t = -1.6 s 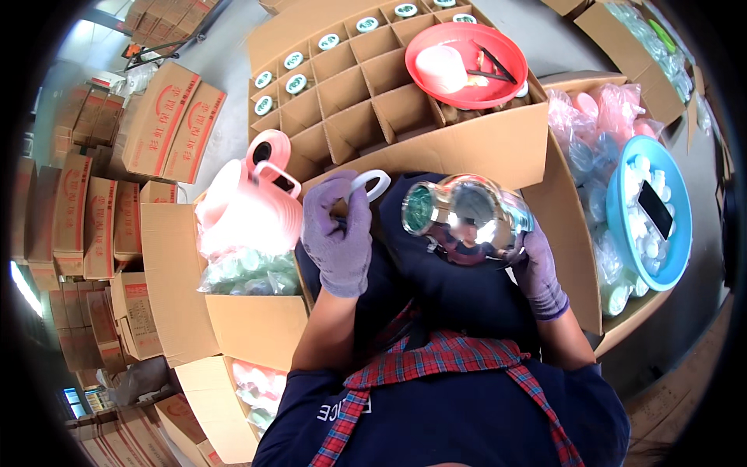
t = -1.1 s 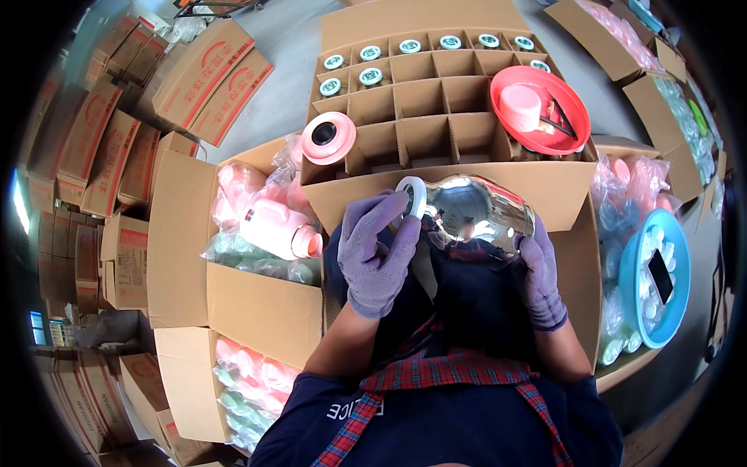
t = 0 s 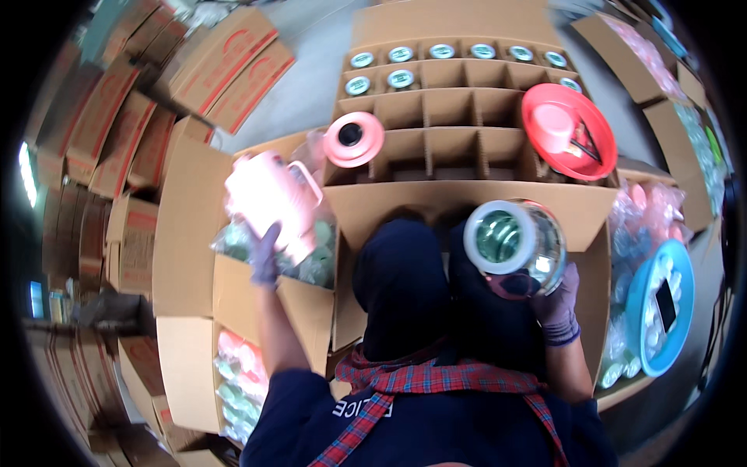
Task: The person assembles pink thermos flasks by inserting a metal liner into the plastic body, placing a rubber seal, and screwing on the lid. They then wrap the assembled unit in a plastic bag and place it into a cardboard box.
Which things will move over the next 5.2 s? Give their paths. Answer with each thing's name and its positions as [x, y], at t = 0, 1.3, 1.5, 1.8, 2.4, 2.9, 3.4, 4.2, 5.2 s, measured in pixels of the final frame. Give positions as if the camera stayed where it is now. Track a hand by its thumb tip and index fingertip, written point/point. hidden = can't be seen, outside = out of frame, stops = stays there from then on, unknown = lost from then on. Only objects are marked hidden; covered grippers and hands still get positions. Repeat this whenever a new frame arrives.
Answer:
silver flask liner: [518, 249] [492, 305] [519, 317] [529, 311] hidden hidden hidden hidden hidden
pink thermos body: [274, 203] [517, 319] [532, 332] [542, 325] [476, 315] [466, 309] [497, 311] [496, 334] [462, 326]
pink screw base with black center: [354, 139] [354, 139] [354, 139] [354, 139] [346, 142] [351, 154] [345, 326] [365, 264] [485, 269]
left hand: [277, 231]/[249, 212] [493, 395]/[488, 312] [511, 402]/[525, 335] [521, 387]/[529, 321] [332, 165]/[307, 158] [347, 154]/[315, 144] [401, 278]/[403, 254] [361, 294]/[326, 261] [458, 289]/[470, 266]
right hand: [542, 270]/[539, 252] [518, 305]/[519, 265] [527, 313]/[517, 274] [553, 304]/[544, 268] [446, 300]/[468, 273] [474, 314]/[461, 286] [495, 261]/[498, 256] [472, 292]/[474, 282] [525, 276]/[495, 256]

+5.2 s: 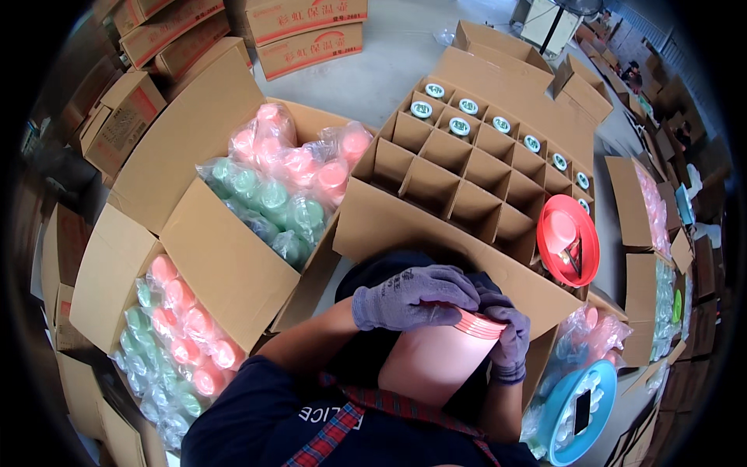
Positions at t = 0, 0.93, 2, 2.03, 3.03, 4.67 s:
pink thermos body: [438, 356] [448, 356] [451, 352] [452, 350] [445, 362] [443, 386]
pink screw base with black center: [467, 318] [476, 313] [480, 307] [483, 307] [480, 317] [484, 369]
left hand: [455, 322]/[474, 306] [437, 320]/[443, 290] [430, 294]/[450, 279] [433, 301]/[455, 285] [444, 319]/[469, 272] [412, 377]/[432, 343]
right hand: [509, 333]/[486, 309] [493, 326]/[472, 304] [464, 384]/[486, 314] [469, 368]/[490, 303] [477, 345]/[467, 320] [559, 271]/[560, 266]

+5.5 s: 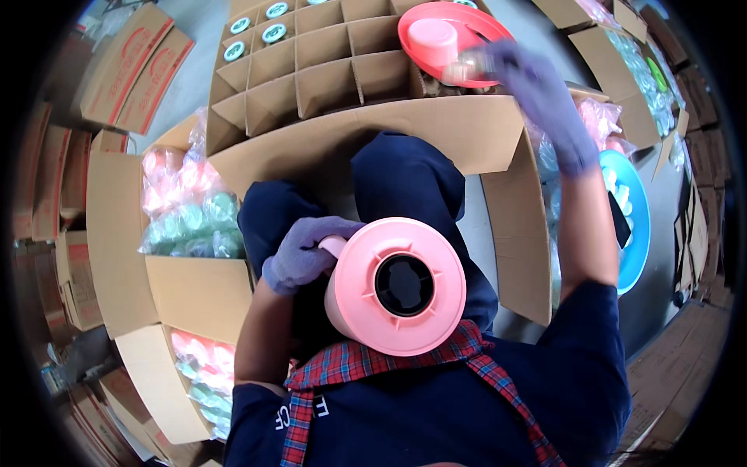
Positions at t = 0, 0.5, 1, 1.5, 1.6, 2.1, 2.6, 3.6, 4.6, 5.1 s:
pink thermos body: [376, 298] [372, 318] [370, 317] [370, 292] [374, 280] [348, 257] [352, 257] [355, 288] [384, 278] [374, 274]
pink screw base with black center: [400, 286] [416, 329] [420, 319] [408, 277] [406, 267] [325, 199] hidden hidden hidden hidden
pink cup lid: [432, 42] [432, 42] [432, 42] [432, 42] [432, 42] [425, 31] [471, 22] [459, 49] stops
small pronged hand tool: [467, 70] [415, 331] [425, 337] [464, 274] [516, 75] [475, 62] [452, 57] stops
left hand: [340, 256]/[365, 231] [390, 261]/[414, 257] [391, 262]/[405, 254] [342, 259]/[356, 246] [329, 260]/[339, 235] [300, 295]/[308, 285] [313, 302]/[307, 278] [322, 316]/[322, 301] [330, 308]/[325, 295] [328, 293]/[328, 284]
right hand: [497, 72]/[481, 65] [466, 341]/[441, 333] [466, 342]/[437, 333] [492, 274]/[485, 256] [530, 100]/[519, 83] [421, 37]/[439, 10] [452, 37]/[472, 14] [587, 217]/[586, 210] [602, 184]/[606, 167] [432, 274]/[429, 227]

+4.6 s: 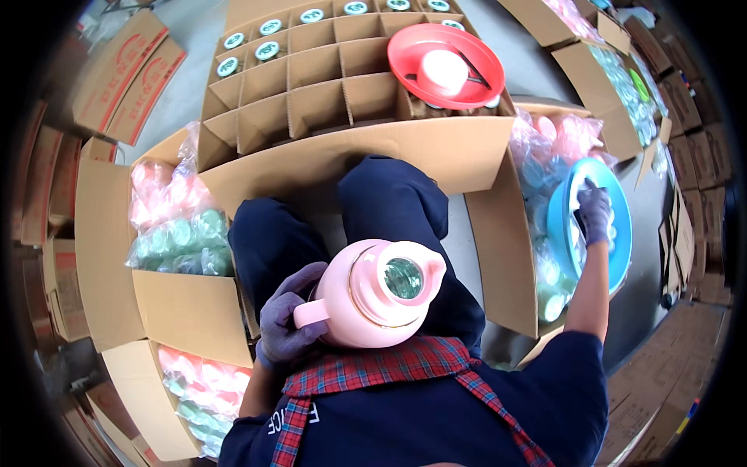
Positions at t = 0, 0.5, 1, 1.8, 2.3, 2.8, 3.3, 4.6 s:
pink thermos body: [373, 294] [369, 292] [377, 282] [365, 282] [365, 269] [353, 267] [358, 262] [350, 282]
pink cup lid: [442, 72] [442, 72] [440, 69] [375, 215] [338, 205] [333, 207] [341, 193] [334, 211]
white stopper: hidden [403, 257] [403, 237] hidden hidden hidden hidden hidden
clear plastic bag: hidden hidden hidden hidden [143, 183] [143, 183] [143, 183] [292, 115]
left hand: [323, 325]/[316, 313] [320, 311]/[319, 302] [315, 300]/[321, 289] [389, 332]/[393, 310] [403, 340]/[385, 284] [411, 325]/[394, 268] [173, 174]/[162, 167] [249, 215]/[213, 131]
right hand: [581, 193]/[585, 177] [421, 288]/[417, 244] [433, 83]/[445, 41] [375, 230]/[369, 181] [356, 196]/[332, 162] [333, 209]/[314, 173] [329, 182]/[332, 164] [331, 25]/[321, 25]

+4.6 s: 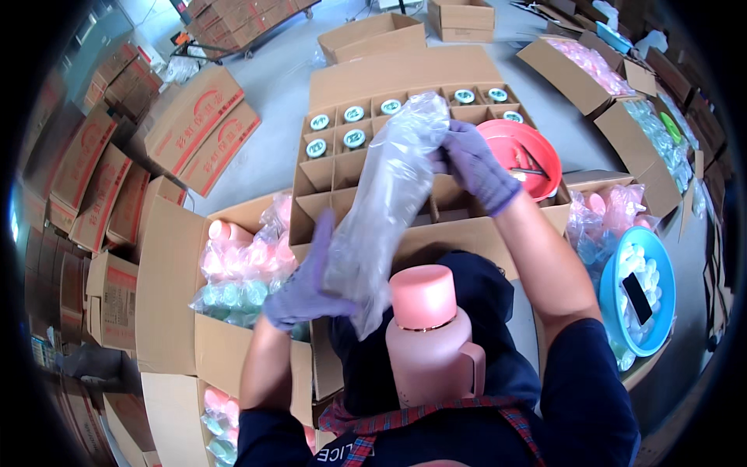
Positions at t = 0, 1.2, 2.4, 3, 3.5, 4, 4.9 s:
pink thermos body: [430, 356] [430, 356] [433, 367] [395, 360] [211, 243] [269, 236] [276, 235]
pink cup lid: [423, 295] [423, 295] [425, 304] [388, 288] [164, 253] [257, 234] [268, 218]
clear plastic bag: [385, 204] [401, 200] [431, 335] [386, 349] [199, 247] [263, 233] [268, 216]
left hand: [356, 293]/[325, 213] [360, 215]/[333, 173] [395, 416]/[395, 405] [370, 377]/[350, 344] [225, 262]/[222, 257] [297, 237]/[291, 236] [245, 242]/[242, 245]
right hand: [428, 130]/[418, 127] [441, 199]/[433, 194] [481, 404]/[478, 395] [497, 399]/[485, 392] [435, 311]/[424, 302] [436, 279]/[429, 272] [430, 281]/[427, 274]

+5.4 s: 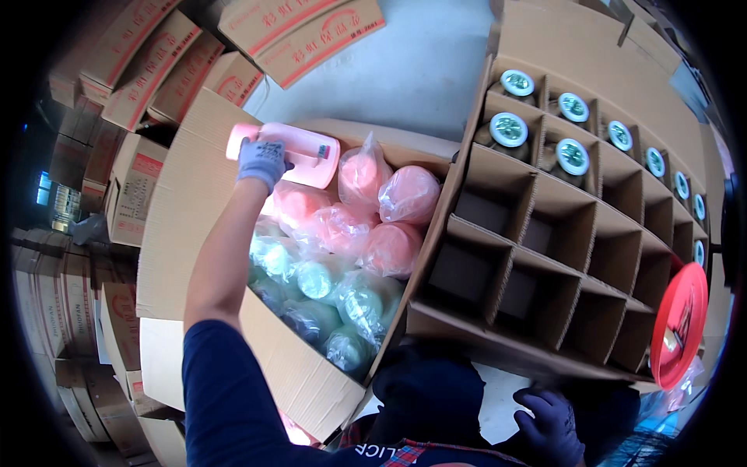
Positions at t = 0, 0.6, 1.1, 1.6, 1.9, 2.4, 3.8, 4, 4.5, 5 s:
pink thermos body: [289, 155] outside outside outside outside [510, 464] stops
pink screw base with black center: [333, 163] outside outside [537, 442] [530, 439] [585, 362] [554, 273] [559, 283] [600, 419] [600, 419]
silver flask liner: [570, 159] [570, 159] [570, 159] [570, 159] [570, 159] [570, 159] [565, 155] [563, 155] [655, 415] [646, 400]
left hand: [289, 167]/[275, 156] outside outside outside outside/[530, 429] [578, 399]/[597, 356] [560, 280]/[534, 231] [557, 300]/[550, 252] [653, 407]/[708, 331] outside

